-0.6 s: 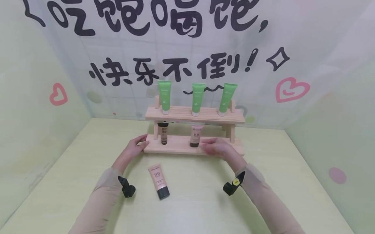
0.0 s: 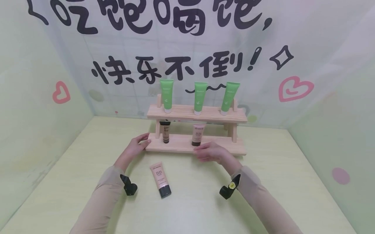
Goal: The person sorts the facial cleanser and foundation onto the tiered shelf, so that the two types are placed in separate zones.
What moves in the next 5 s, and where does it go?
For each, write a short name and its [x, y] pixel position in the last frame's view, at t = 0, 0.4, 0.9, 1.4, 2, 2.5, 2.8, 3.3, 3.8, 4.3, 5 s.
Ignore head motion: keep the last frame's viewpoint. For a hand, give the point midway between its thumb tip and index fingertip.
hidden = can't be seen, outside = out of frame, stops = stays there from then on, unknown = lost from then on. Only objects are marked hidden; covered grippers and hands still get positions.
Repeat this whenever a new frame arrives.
pink BB cream tube with black cap: [161, 180] [161, 180] [161, 180] [161, 180] [161, 180] [160, 180] [160, 180] [168, 178] [175, 176] [184, 175] [195, 171]
right hand: [195, 152] [187, 156] [176, 162] [165, 168] [160, 176] [158, 179] [159, 176] [167, 173] [174, 171] [183, 169] [195, 167]

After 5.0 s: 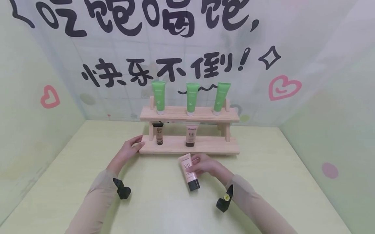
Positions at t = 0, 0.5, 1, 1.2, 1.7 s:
pink BB cream tube with black cap: [189, 172] [197, 170] [201, 166] [203, 164] [208, 159]
right hand: [189, 167] [197, 165] [200, 161] [202, 159] [208, 153]

